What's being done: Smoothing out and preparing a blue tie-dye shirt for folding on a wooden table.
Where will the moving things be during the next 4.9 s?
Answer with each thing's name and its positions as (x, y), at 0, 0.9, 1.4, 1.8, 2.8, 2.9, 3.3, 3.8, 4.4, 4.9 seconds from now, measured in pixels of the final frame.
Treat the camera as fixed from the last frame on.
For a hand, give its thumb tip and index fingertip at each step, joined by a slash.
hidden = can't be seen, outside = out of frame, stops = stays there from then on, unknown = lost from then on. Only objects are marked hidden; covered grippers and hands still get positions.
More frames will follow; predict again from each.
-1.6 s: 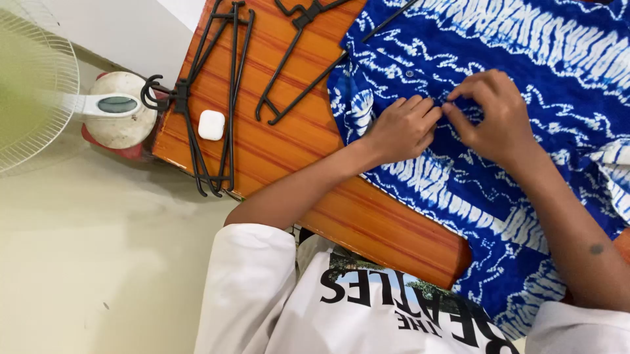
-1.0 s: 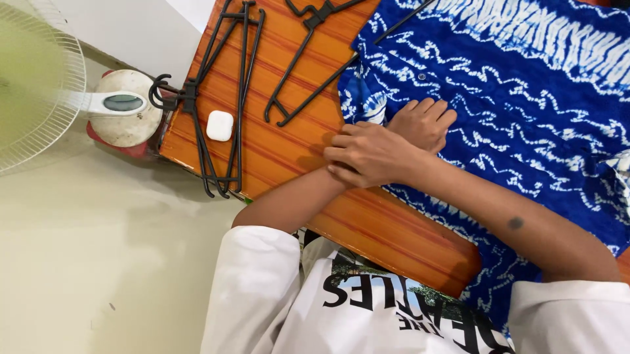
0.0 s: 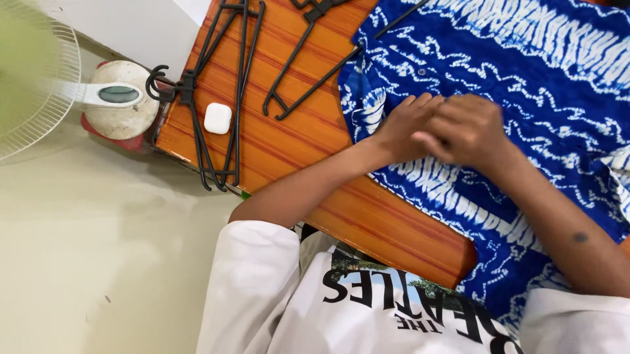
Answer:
left hand: (442, 135)/(443, 119) (444, 129)/(447, 80) (442, 127)/(446, 81) (441, 128)/(441, 84) (426, 100)/(386, 48) (437, 108)/(408, 52) (428, 100)/(391, 49) (436, 103)/(399, 48) (451, 136)/(437, 75) (446, 128)/(433, 67)
right hand: (408, 136)/(430, 132) (464, 84)/(468, 97) (452, 90)/(461, 96) (452, 90)/(461, 96) (451, 89)/(460, 94) (451, 89)/(460, 94) (454, 87)/(462, 93) (454, 87)/(464, 94) (459, 82)/(464, 92) (487, 63)/(475, 89)

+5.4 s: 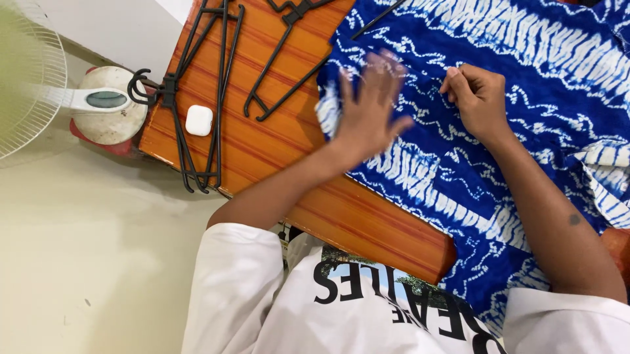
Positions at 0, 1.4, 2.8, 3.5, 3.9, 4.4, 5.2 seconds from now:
left hand: (412, 115)/(396, 61) (406, 108)/(373, 58) (438, 170)/(431, 109) (419, 115)/(396, 60) (429, 162)/(433, 109) (433, 184)/(445, 133) (395, 104)/(362, 55)

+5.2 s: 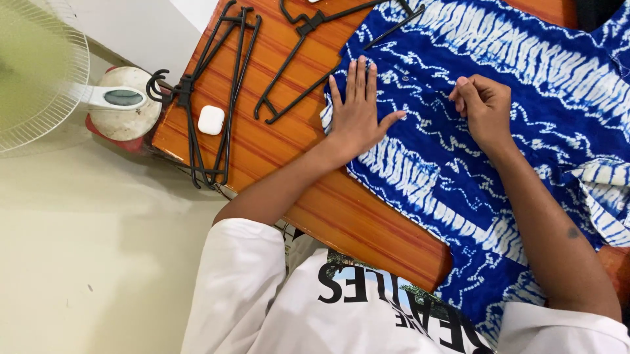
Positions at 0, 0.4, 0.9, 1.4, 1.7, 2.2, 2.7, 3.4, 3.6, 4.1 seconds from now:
left hand: (401, 113)/(371, 64) (425, 148)/(412, 91) (442, 182)/(445, 127) (442, 202)/(460, 153) (410, 109)/(377, 55) (419, 125)/(390, 72) (433, 162)/(439, 110) (405, 113)/(375, 63) (435, 171)/(440, 118) (423, 136)/(412, 78)

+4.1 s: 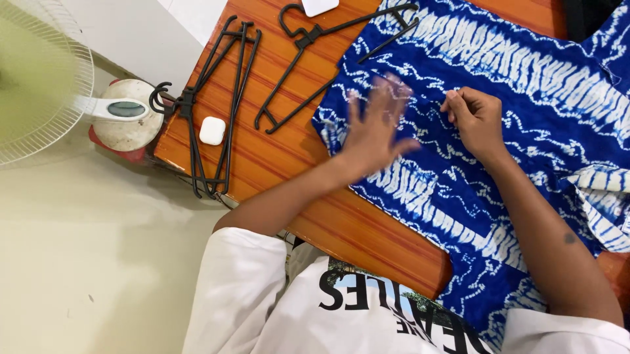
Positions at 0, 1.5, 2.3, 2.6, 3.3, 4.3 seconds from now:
left hand: (418, 142)/(405, 86) (411, 124)/(383, 76) (430, 165)/(420, 109) (417, 139)/(402, 86) (398, 116)/(369, 69) (434, 191)/(443, 142)

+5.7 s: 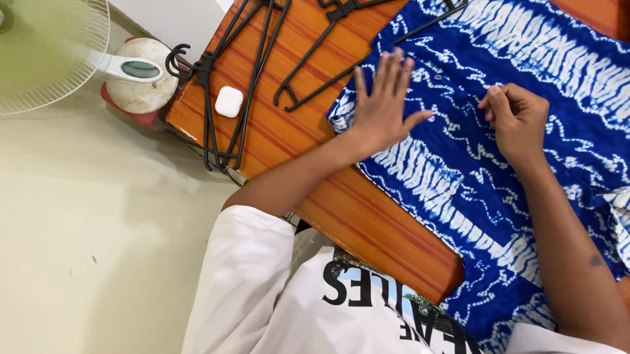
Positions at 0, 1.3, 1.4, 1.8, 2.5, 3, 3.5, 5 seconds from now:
blue and white tie-dye shirt: (514, 152) (516, 153) (517, 155) (516, 153) (515, 155) (517, 154) (527, 160) (521, 159)
left hand: (434, 118)/(418, 61) (441, 123)/(424, 63) (457, 175)/(468, 118) (435, 115)/(414, 59) (443, 136)/(438, 77) (434, 107)/(411, 50) (443, 121)/(431, 61) (429, 103)/(445, 86)

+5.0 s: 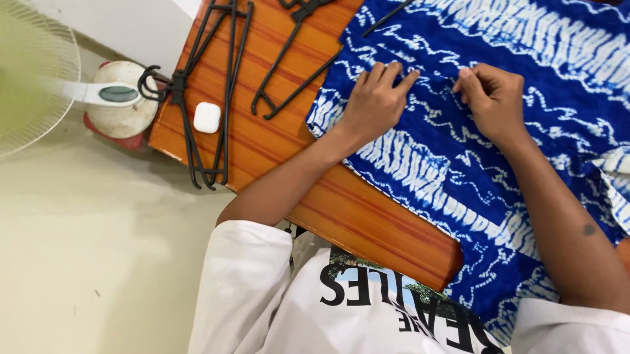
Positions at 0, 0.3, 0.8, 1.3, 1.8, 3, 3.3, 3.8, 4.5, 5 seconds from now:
left hand: (402, 90)/(414, 71) (404, 93)/(412, 75) (407, 91)/(401, 71) (419, 107)/(400, 51) (415, 106)/(396, 49) (432, 131)/(418, 71) (429, 116)/(408, 53) (424, 121)/(408, 65) (430, 131)/(416, 71) (433, 142)/(422, 82)

